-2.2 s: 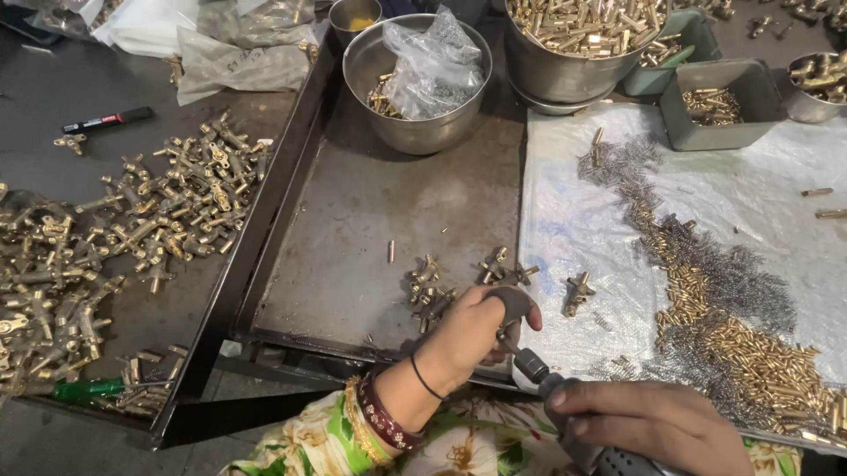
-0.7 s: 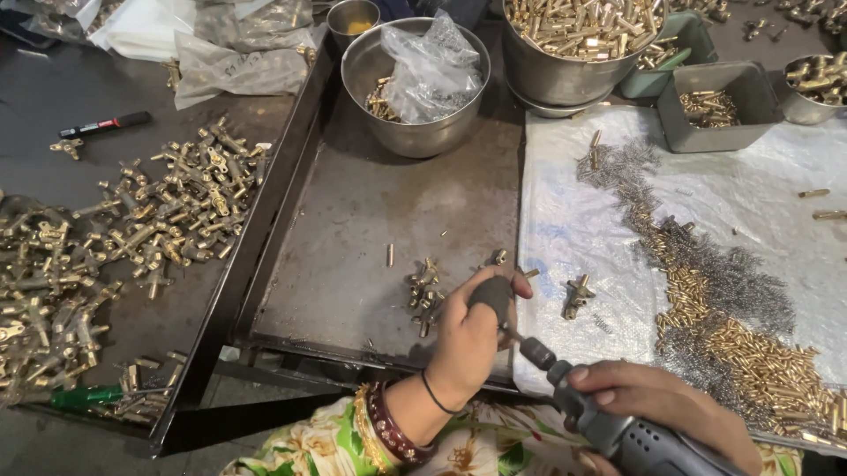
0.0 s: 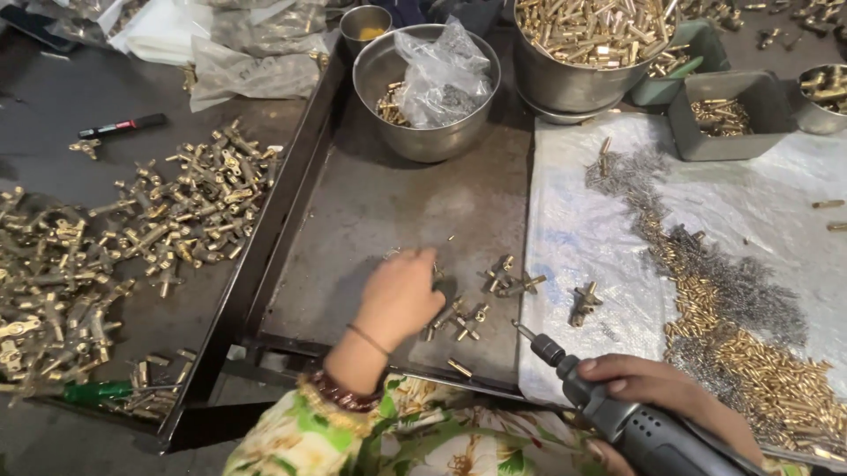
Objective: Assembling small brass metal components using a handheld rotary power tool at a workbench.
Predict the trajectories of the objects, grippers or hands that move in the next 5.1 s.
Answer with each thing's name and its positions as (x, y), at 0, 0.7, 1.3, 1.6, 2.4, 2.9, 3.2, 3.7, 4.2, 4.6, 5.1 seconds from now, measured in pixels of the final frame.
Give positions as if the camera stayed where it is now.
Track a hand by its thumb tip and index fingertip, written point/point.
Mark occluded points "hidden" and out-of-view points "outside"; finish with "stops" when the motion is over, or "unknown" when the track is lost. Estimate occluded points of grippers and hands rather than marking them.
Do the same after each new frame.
grey electric screwdriver: (644, 432) (667, 423) (694, 417) (707, 413) (720, 411) (682, 409) (682, 406) (681, 424) (684, 424) (690, 416) (692, 413)
brass valve body: (433, 272) (501, 315) (507, 316) (509, 329) (347, 230) (238, 164) stops
brass valve body: hidden (427, 287) (427, 287) (427, 287) (427, 287) (424, 271) (452, 297) (513, 333) (511, 329) (511, 339) (514, 345)
left hand: (428, 289)/(426, 261) (509, 282)/(515, 314) (508, 266)/(541, 316) (519, 290)/(547, 319) (339, 246)/(345, 213) (421, 285)/(418, 266) (458, 267)/(465, 261) (521, 292)/(533, 332) (515, 288)/(538, 323) (514, 297)/(534, 320) (518, 307)/(540, 328)
right hand: (588, 427)/(613, 386) (602, 424)/(630, 378) (638, 427)/(655, 373) (656, 426)/(669, 364) (667, 420)/(684, 366) (629, 424)/(649, 369) (628, 421)/(648, 365) (624, 433)/(644, 384) (623, 434)/(643, 382) (635, 435)/(649, 373) (637, 431)/(648, 369)

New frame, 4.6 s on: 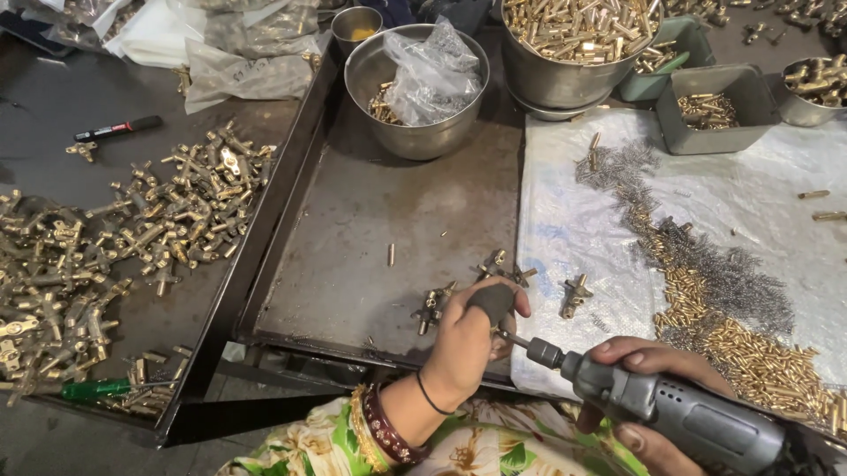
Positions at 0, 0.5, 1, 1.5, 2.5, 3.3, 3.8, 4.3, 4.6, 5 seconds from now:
grey electric screwdriver: (672, 403) (674, 401) (661, 392) (658, 407) (675, 415) (700, 371) (680, 421) (620, 458) (624, 457) (635, 455)
brass valve body: (429, 312) (429, 312) (429, 312) (455, 299) (507, 320) (490, 323) (493, 321) (488, 330) (490, 336) (496, 338)
left hand: (502, 290)/(522, 313) (506, 300)/(528, 320) (346, 256)/(354, 219) (446, 307)/(453, 282) (507, 284)/(534, 320) (493, 279)/(530, 308) (506, 282)/(534, 315) (515, 293)/(539, 332) (520, 299)/(539, 332) (519, 302)/(541, 333)
right hand: (619, 423)/(633, 362) (622, 420)/(632, 359) (612, 411)/(620, 356) (606, 424)/(619, 372) (619, 424)/(638, 369) (672, 382)/(651, 330) (619, 437)/(639, 381) (624, 462)/(611, 438) (628, 466)/(618, 442) (647, 457)/(621, 432)

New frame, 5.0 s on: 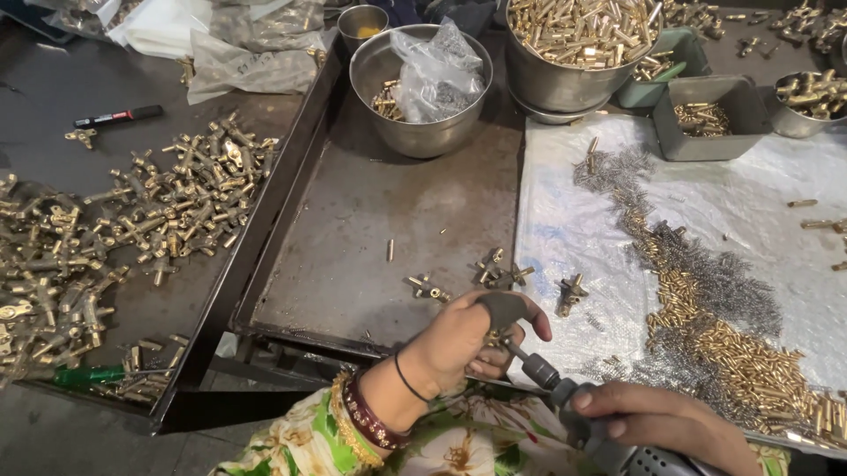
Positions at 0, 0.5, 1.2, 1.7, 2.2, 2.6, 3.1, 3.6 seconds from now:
grey electric screwdriver: (633, 454) (674, 442) (631, 457) (627, 455) (690, 438) (675, 425) (671, 421) (659, 435)
left hand: (520, 303)/(541, 333) (514, 280)/(539, 328) (526, 304)/(543, 332) (530, 323)/(543, 348) (520, 283)/(545, 335) (518, 282)/(547, 324) (514, 291)/(540, 318) (517, 303)/(537, 325)
right hand: (645, 456)/(619, 431) (664, 425)/(636, 400) (633, 454)/(615, 434) (620, 467)/(612, 447) (698, 425)/(660, 397) (618, 438)/(635, 380) (611, 432)/(631, 376) (609, 444)/(617, 396)

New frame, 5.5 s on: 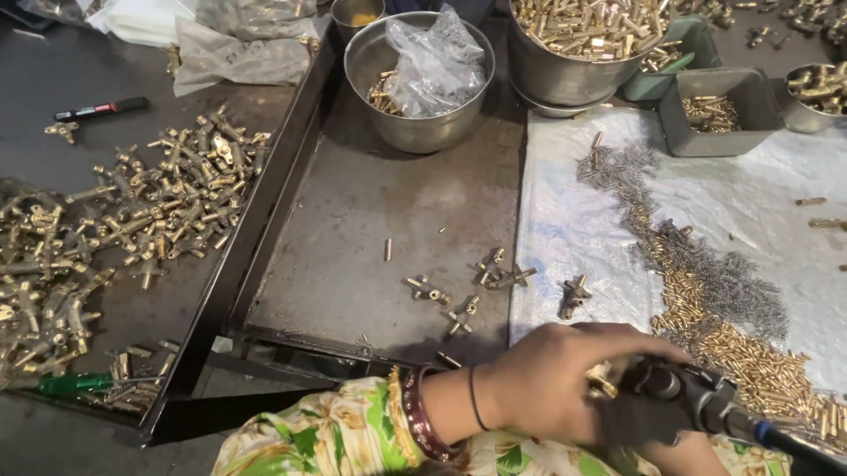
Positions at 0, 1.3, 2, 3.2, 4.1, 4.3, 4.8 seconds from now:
grey electric screwdriver: (675, 390) (646, 400) (648, 413) (699, 425) (699, 431) (701, 431) (708, 437)
brass valve body: (601, 381) (569, 378) (611, 409) (524, 326) (517, 318) (516, 326) (517, 338)
left hand: (657, 437)/(666, 351) (606, 421)/(637, 361) (633, 457)/(653, 370) (542, 288)/(567, 307) (535, 271)/(571, 311) (536, 286)/(568, 307) (525, 314)/(561, 311)

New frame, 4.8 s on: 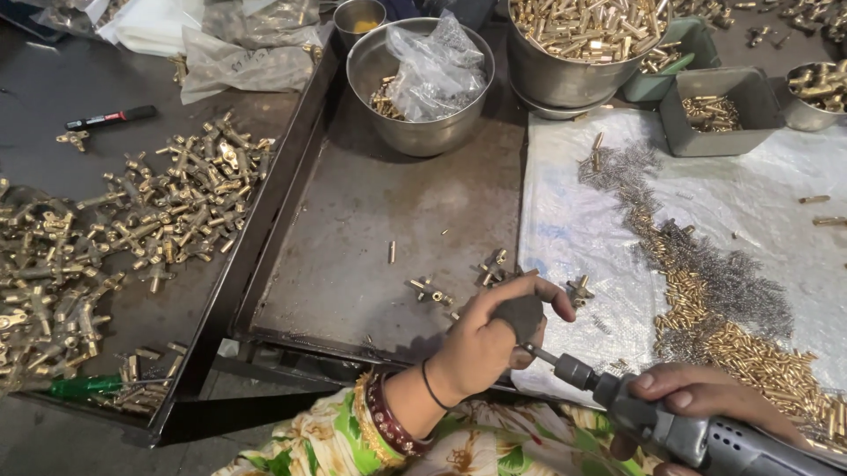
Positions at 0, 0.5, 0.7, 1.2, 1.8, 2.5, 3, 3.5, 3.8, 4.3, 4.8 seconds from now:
grey electric screwdriver: (717, 444) (717, 424) (683, 401) (664, 387) (649, 384) (655, 398) (688, 408) (690, 423) (688, 434) (669, 445) (677, 437)
brass valve body: (521, 345) (513, 331) (406, 260) hidden hidden hidden hidden hidden hidden hidden hidden
brass valve body: (429, 292) (429, 292) (429, 292) (429, 292) (434, 278) (506, 325) (513, 322) (517, 333) (517, 337) stops
left hand: (528, 321)/(565, 317) (519, 290)/(548, 307) (401, 234)/(418, 224) (397, 283)/(406, 255) (412, 285)/(437, 262) (519, 302)/(532, 324) (513, 277)/(546, 323) (531, 297)/(559, 326) (536, 305)/(563, 336) (537, 314)/(557, 343) (535, 315)/(554, 347)
right hand: (659, 445)/(677, 395) (649, 438)/(670, 379) (631, 406)/(655, 361) (615, 397)/(635, 352) (602, 397)/(619, 348) (608, 408)/(626, 358) (639, 417)/(653, 362) (633, 433)/(651, 379) (632, 445)/(652, 389) (621, 450)/(636, 404) (619, 451)/(630, 397)

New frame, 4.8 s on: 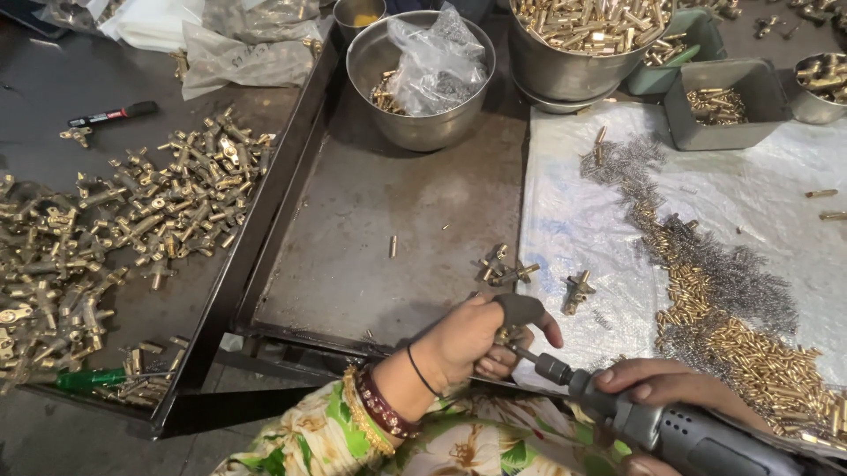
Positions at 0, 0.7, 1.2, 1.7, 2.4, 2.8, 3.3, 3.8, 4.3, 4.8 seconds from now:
grey electric screwdriver: (675, 434) (639, 411) (629, 420) (620, 416) (607, 409) (598, 417) (592, 423) stops
brass valve body: (511, 337) (426, 246) hidden hidden hidden hidden hidden hidden hidden hidden
brass valve body: (463, 314) (463, 314) (498, 338) hidden hidden hidden hidden hidden hidden hidden
brass valve body: (520, 272) (520, 272) (520, 272) (520, 272) (518, 276) (516, 279) (518, 284) (518, 292) stops
left hand: (533, 310)/(552, 343) (411, 230)/(436, 220) (500, 344)/(529, 317) (476, 327)/(500, 293) (477, 327)/(498, 275) (482, 319)/(495, 285) (491, 321)/(495, 272) (491, 326)/(508, 276) (494, 330)/(513, 276) (495, 330)/(509, 283)
right hand: (616, 447)/(628, 394) (593, 423)/(607, 376) (579, 438)/(597, 388) (568, 427)/(587, 379) (552, 413)/(559, 362) (557, 417)/(557, 362) (586, 402)/(552, 363) (585, 406)/(552, 371) stops

